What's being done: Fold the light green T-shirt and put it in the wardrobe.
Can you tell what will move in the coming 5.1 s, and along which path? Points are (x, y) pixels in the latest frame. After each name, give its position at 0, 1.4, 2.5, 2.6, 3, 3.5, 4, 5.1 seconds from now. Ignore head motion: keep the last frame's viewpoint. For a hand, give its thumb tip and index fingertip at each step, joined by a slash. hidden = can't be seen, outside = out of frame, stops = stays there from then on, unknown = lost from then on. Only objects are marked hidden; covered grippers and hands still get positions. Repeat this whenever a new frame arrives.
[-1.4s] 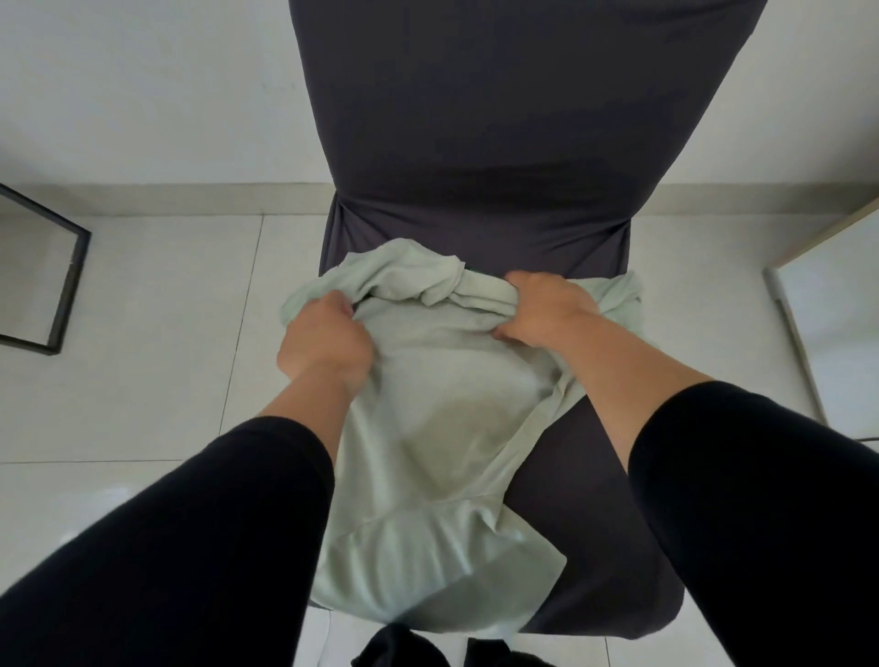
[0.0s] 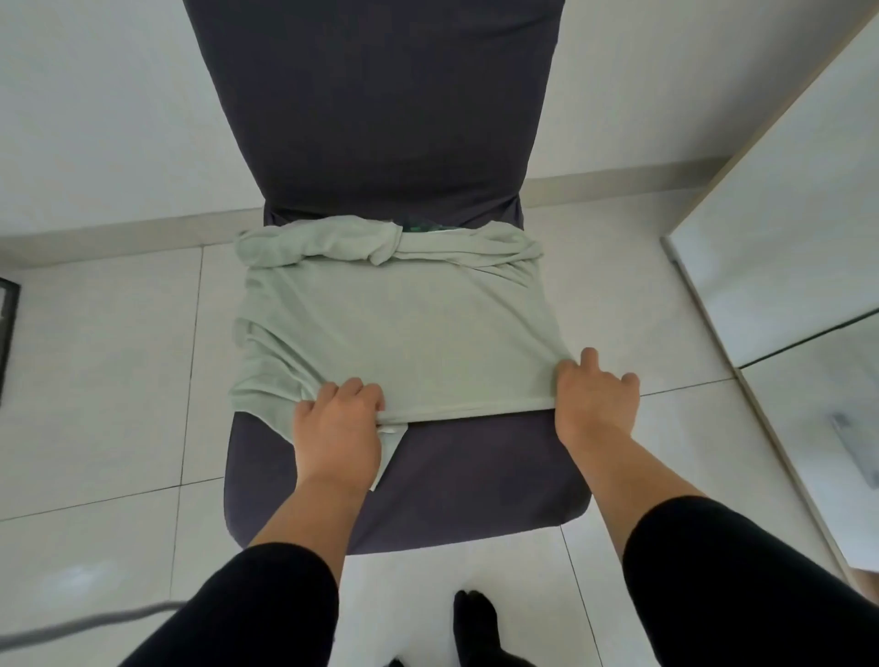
light green T-shirt: (398, 330) (373, 349) (381, 316) (379, 313) (370, 319) (367, 327) (340, 328) (339, 319)
left hand: (345, 430)/(374, 413) (161, 524)/(184, 495) (230, 356)/(240, 373) (226, 373)/(226, 399) (211, 374)/(212, 398) (221, 424)/(226, 421) (169, 397)/(172, 425) (192, 381)/(174, 375)
right hand: (579, 398)/(569, 379) (302, 474)/(282, 456) (346, 299)/(364, 301) (348, 298)/(367, 298) (360, 293)/(370, 292) (273, 360)/(269, 357) (274, 304)/(295, 278) (278, 246)/(297, 270)

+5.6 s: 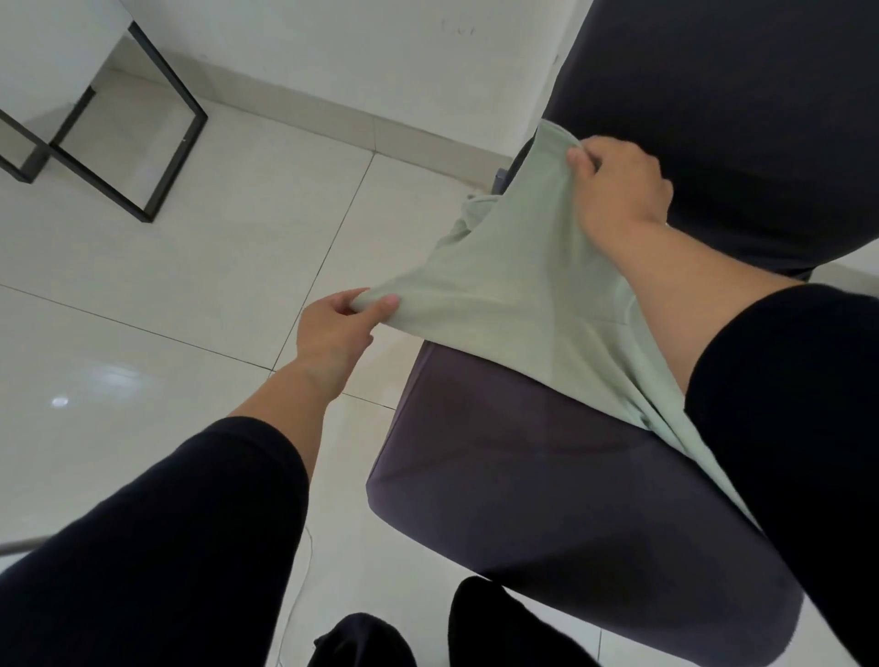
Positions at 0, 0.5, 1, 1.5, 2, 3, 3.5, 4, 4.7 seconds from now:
light green T-shirt: (577, 316) (602, 306) (638, 333) (625, 331) (622, 332) (641, 335) (676, 344) (648, 334) (641, 328)
left hand: (391, 292)/(379, 296) (375, 291)/(363, 309) (413, 267)/(408, 295) (436, 262)/(434, 262) (469, 243)/(453, 270) (724, 450)/(727, 435) (850, 421)/(822, 413) (745, 392)/(744, 354) (501, 370)/(501, 349)
right hand: (582, 143)/(574, 175) (510, 227)/(503, 222) (576, 318)/(554, 257) (616, 311)/(603, 296) (595, 326)/(589, 314) (782, 507)/(794, 473) outside (809, 457)/(794, 432) (663, 428)/(659, 408)

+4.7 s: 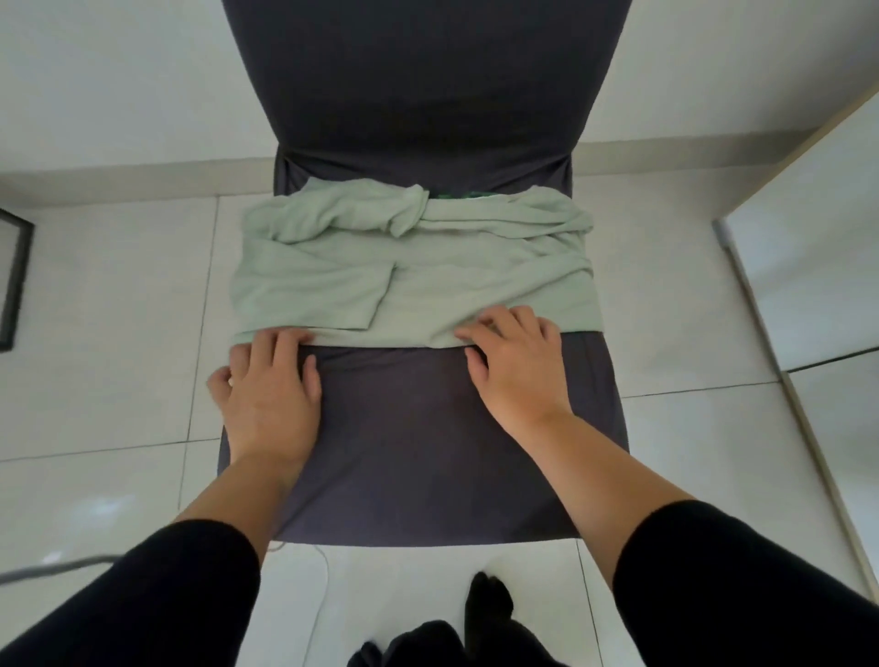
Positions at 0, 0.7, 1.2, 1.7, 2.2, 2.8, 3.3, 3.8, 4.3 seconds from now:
light green T-shirt: (415, 271) (397, 296) (386, 378) (377, 372) (391, 368) (392, 361) (402, 353) (406, 347) (415, 400)
left hand: (304, 361)/(300, 341) (272, 432)/(275, 412) (311, 508)/(316, 499) (193, 509)/(199, 507) (267, 373)/(262, 379) (231, 377)/(241, 377) (439, 426)/(445, 403) (474, 403)/(501, 359) (464, 490)/(502, 456)
right hand: (472, 351)/(463, 334) (415, 362)/(378, 327) (472, 466)/(437, 411) (337, 391)/(330, 381) (417, 356)/(438, 395) (410, 325)/(409, 347) (585, 368)/(559, 349) (618, 344)/(603, 332) (656, 468)/(639, 456)

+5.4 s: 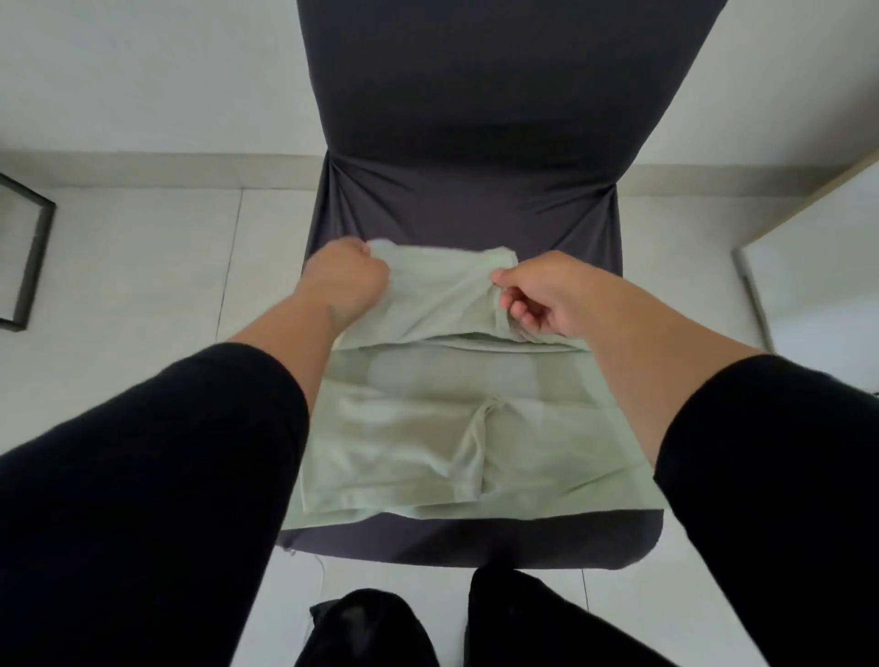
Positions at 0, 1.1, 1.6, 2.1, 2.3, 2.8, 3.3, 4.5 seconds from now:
light green T-shirt: (470, 392) (465, 387) (440, 361) (457, 380) (457, 380) (451, 398) (467, 392) (464, 393)
left hand: (372, 265)/(374, 268) (318, 301)/(339, 282) (285, 227)/(280, 214) (319, 240)/(342, 282) (308, 311)/(297, 319) (277, 382)/(304, 372) (307, 348)/(305, 365) (281, 274)/(288, 317)
right hand: (498, 278)/(501, 293) (406, 319)/(407, 266) (453, 200)/(454, 188) (330, 279)/(359, 303) (339, 327)/(359, 354) (323, 302)/(341, 325) (422, 354)/(462, 344) (456, 310)/(463, 314)

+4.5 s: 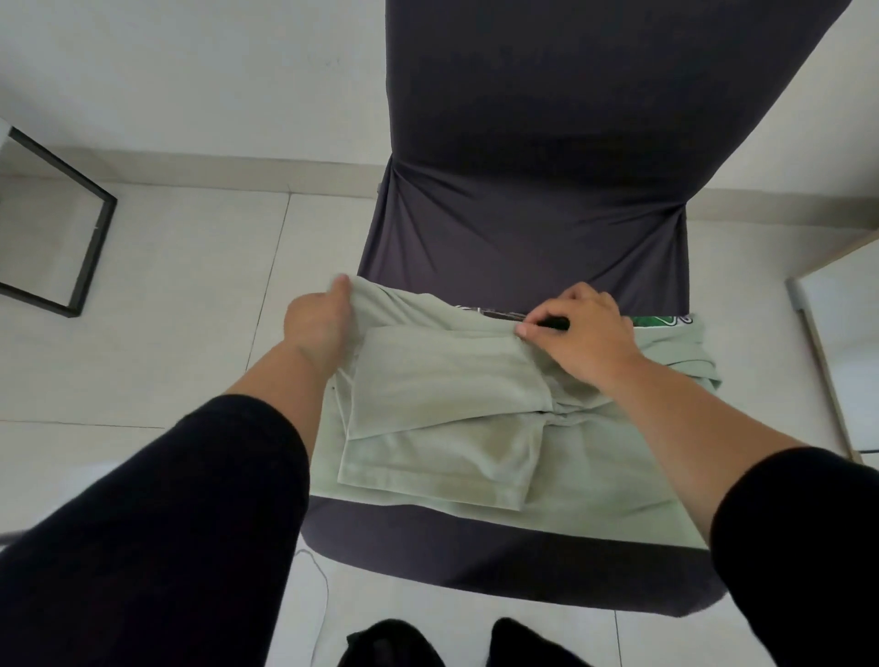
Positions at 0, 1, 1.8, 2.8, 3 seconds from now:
light green T-shirt: (519, 410) (511, 403) (528, 397) (560, 401) (559, 401)
left hand: (341, 276)/(345, 319) (574, 358)/(565, 331) (615, 357)/(614, 351) (744, 414)/(724, 416) (718, 382)/(690, 384)
right hand: (515, 323)/(521, 327) (699, 384)/(679, 339) (685, 347)/(691, 330) (770, 441)/(742, 435) (764, 426)/(752, 400)

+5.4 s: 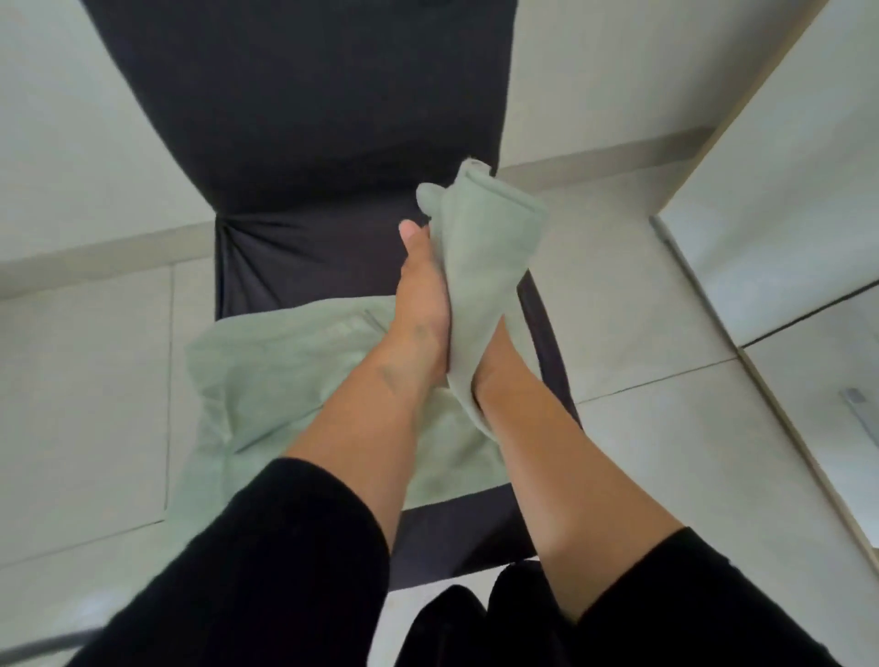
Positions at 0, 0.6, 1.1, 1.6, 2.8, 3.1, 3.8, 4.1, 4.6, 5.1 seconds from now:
light green T-shirt: (378, 385) (318, 413) (291, 424) (308, 426) (295, 415) (281, 425) (287, 430) (299, 419) (334, 412) (325, 407)
left hand: (408, 221)/(453, 240) (149, 426)/(214, 421) (187, 440)/(193, 396) (224, 448)/(235, 397) (178, 351)/(140, 334) (168, 432)/(168, 423) (138, 465)/(128, 465) (142, 483)/(167, 498) (176, 371)/(192, 406) (135, 349)/(120, 348)

